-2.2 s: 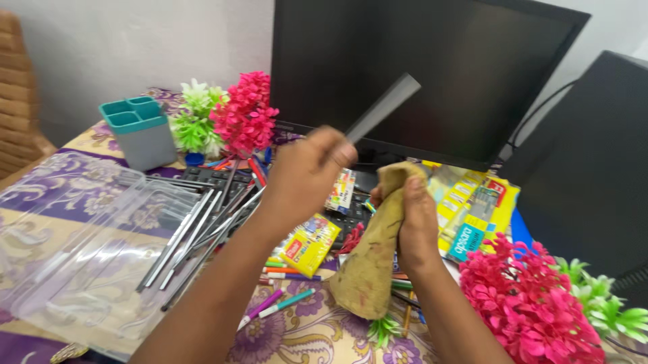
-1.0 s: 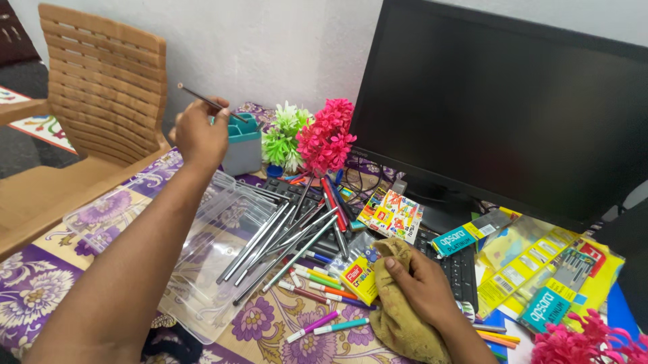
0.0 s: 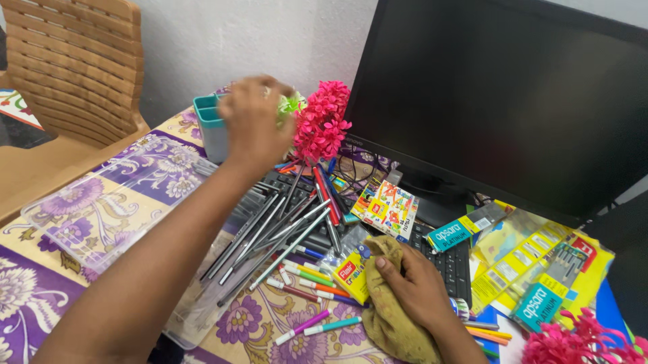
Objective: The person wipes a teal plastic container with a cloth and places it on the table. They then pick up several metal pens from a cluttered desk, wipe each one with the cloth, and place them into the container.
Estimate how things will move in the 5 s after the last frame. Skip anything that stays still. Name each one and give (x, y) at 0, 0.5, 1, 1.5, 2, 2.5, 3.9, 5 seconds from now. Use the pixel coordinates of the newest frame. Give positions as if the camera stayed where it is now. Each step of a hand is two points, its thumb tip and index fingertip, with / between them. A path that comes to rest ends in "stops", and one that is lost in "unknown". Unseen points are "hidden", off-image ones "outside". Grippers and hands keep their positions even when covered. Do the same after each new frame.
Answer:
olive-yellow cloth: (390, 308) (396, 314) (395, 311) (398, 310) (400, 312) (438, 288) (425, 304) (417, 298)
black and silver striped pencil: (233, 100) (250, 103) stops
black and silver striped pencil: hidden hidden hidden hidden hidden (414, 260) (404, 299) (391, 306)
left hand: (289, 122)/(288, 102) (310, 192)/(297, 184) (313, 176)/(299, 178) (302, 194)/(295, 189) (298, 191)/(299, 177) (396, 279)/(400, 262) (387, 314)/(395, 278) (383, 321)/(390, 300)
right hand: (378, 260)/(382, 247) (381, 262)/(384, 248) (384, 261)/(385, 247) (385, 261)/(389, 247) (388, 262)/(392, 247) (483, 239)/(495, 224) (429, 295)/(434, 271) (417, 299)/(439, 267)

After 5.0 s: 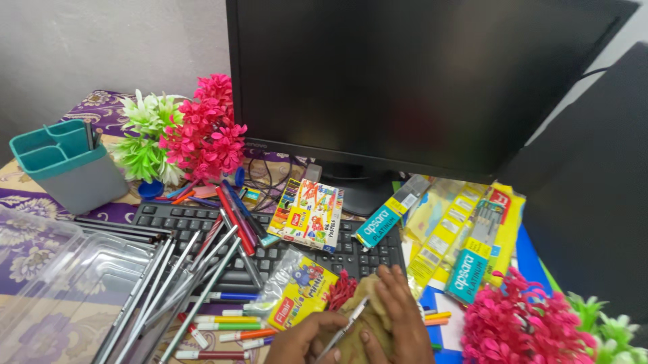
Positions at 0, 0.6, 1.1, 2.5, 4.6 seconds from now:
olive-yellow cloth: (364, 326) (385, 358) (330, 349) (373, 349) outside
black and silver striped pencil: (342, 332) (375, 322) (355, 296) outside (390, 317)
left hand: (336, 353)/(341, 323) outside/(365, 328) (313, 346)/(319, 307) outside/(321, 359) outside
right hand: (366, 324)/(381, 284) (394, 350)/(391, 322) outside outside/(366, 343) outside/(354, 338)

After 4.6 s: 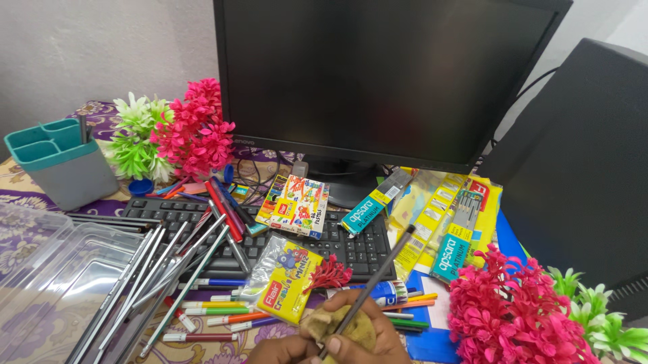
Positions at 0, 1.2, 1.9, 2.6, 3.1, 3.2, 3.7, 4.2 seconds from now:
olive-yellow cloth: (341, 329) (377, 325) (372, 321) (358, 291) (362, 294) (359, 297) (352, 313) (346, 330)
black and silver striped pencil: (369, 288) (343, 343) (311, 291) outside outside (9, 135) (66, 135) (66, 135)
left hand: (317, 358)/outside outside (248, 307)/(260, 294) outside (13, 121)/(21, 109) (23, 119)/(26, 92) (143, 197)/(133, 181) (211, 245)/(187, 252)
right hand: (335, 337)/(331, 302) (379, 281)/(370, 273) (375, 299)/(383, 280) (353, 304)/(354, 286) (353, 308)/(354, 288) (350, 310)/(352, 290) (344, 313)/(344, 293) (338, 316)/(337, 294)

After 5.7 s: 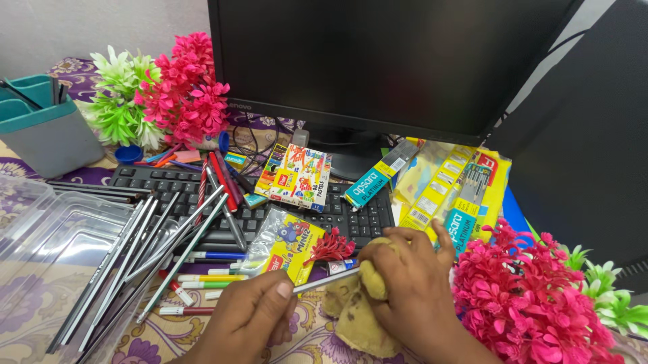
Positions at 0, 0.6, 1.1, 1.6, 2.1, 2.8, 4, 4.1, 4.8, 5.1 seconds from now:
olive-yellow cloth: (362, 303) (352, 316) (389, 309) (360, 323) (369, 321) (368, 316) (367, 312) (352, 313) (346, 327) (345, 330)
black and silver striped pencil: (329, 279) (324, 294) (354, 262) (373, 275) (378, 283) (368, 292) (350, 258) (356, 262) (372, 251) (385, 258)
left hand: (287, 288)/(286, 318) (294, 295)/(299, 313) (275, 269)/(273, 318) (332, 341)/(308, 361) (321, 320)/(302, 355) (326, 351)/(325, 351) (307, 313)/(300, 332) (315, 320)/(310, 329) (333, 333)/(340, 327) (315, 307)/(320, 333)
right hand: (368, 288)/(363, 260) (353, 317)/(351, 283) (397, 259)/(409, 239) (355, 306)/(346, 287) (400, 275)/(392, 266) (379, 272)/(390, 243) (379, 274)/(382, 232) (360, 305)/(350, 255) (333, 319)/(328, 295) (341, 309)/(339, 288)

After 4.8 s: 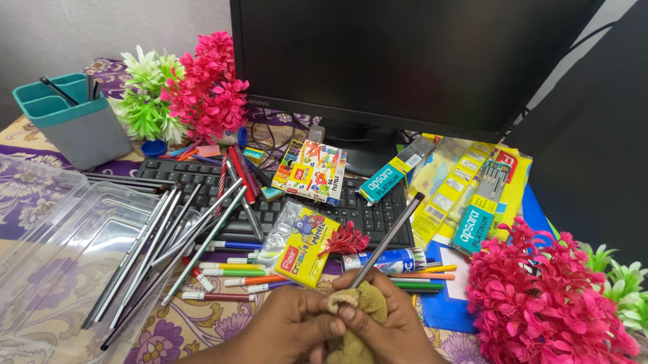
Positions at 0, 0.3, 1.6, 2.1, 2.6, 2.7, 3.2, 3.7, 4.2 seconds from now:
olive-yellow cloth: (357, 318) (356, 321) (371, 287) (365, 299) (355, 309) (355, 309) (354, 315) (352, 322) (331, 333)
black and silver striped pencil: (385, 246) (399, 254) (96, 88) stops
bunch of striped pencils: (154, 253) (154, 253) (154, 253) (154, 253) (160, 254) (168, 250) (194, 259) (272, 247) (303, 267)
left hand: (345, 324)/(351, 319) (327, 297)/(332, 322) outside (134, 184)/(123, 176) (203, 228)/(161, 212) (209, 234)/(173, 210) (226, 231)/(204, 216) (288, 241)/(273, 208) (285, 306)/(277, 274)
right hand: (345, 310)/(341, 286) (354, 301)/(352, 281) (363, 285)/(363, 263) (361, 290)/(359, 265) (351, 295)/(348, 269) (350, 295)/(347, 270) (347, 297)/(344, 274) (345, 299)/(342, 274) (330, 331)/(318, 293)

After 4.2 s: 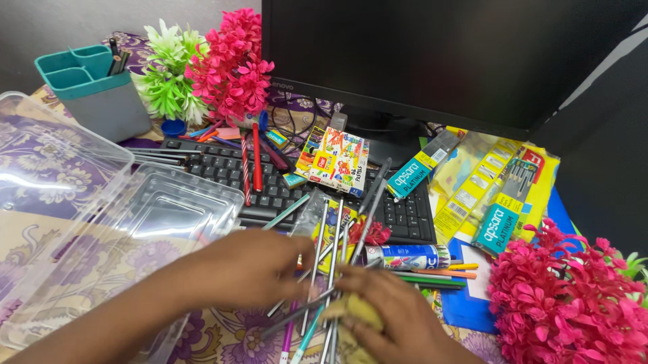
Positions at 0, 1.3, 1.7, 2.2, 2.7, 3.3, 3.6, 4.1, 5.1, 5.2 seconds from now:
olive-yellow cloth: (354, 326) (400, 310) (415, 285) (435, 253) (372, 289) (374, 288) (377, 286) (386, 286) (377, 290) (368, 292)
bunch of striped pencils: (329, 258) (347, 224) stops
black and silver striped pencil: (319, 298) (374, 271) (377, 248) (380, 219) (409, 236) (419, 236) (420, 236) (408, 241) (406, 244) (410, 236)
left hand: (310, 296)/(301, 263) (340, 277)/(339, 286) (349, 281)/(342, 281) (320, 238)/(323, 247) (342, 277)/(351, 276) (344, 279)/(341, 296) (349, 291)/(340, 292) (352, 301)/(339, 297) (354, 306)/(335, 308) (349, 294)/(338, 306)
right hand: (352, 323)/(343, 285) (414, 273)/(406, 247) (381, 286)/(374, 260) (455, 205)/(458, 180) (399, 250)/(382, 230) (399, 252)/(387, 237) (417, 245)/(398, 232) (416, 238)/(400, 226) (389, 253)/(381, 240) (372, 269)/(364, 251)

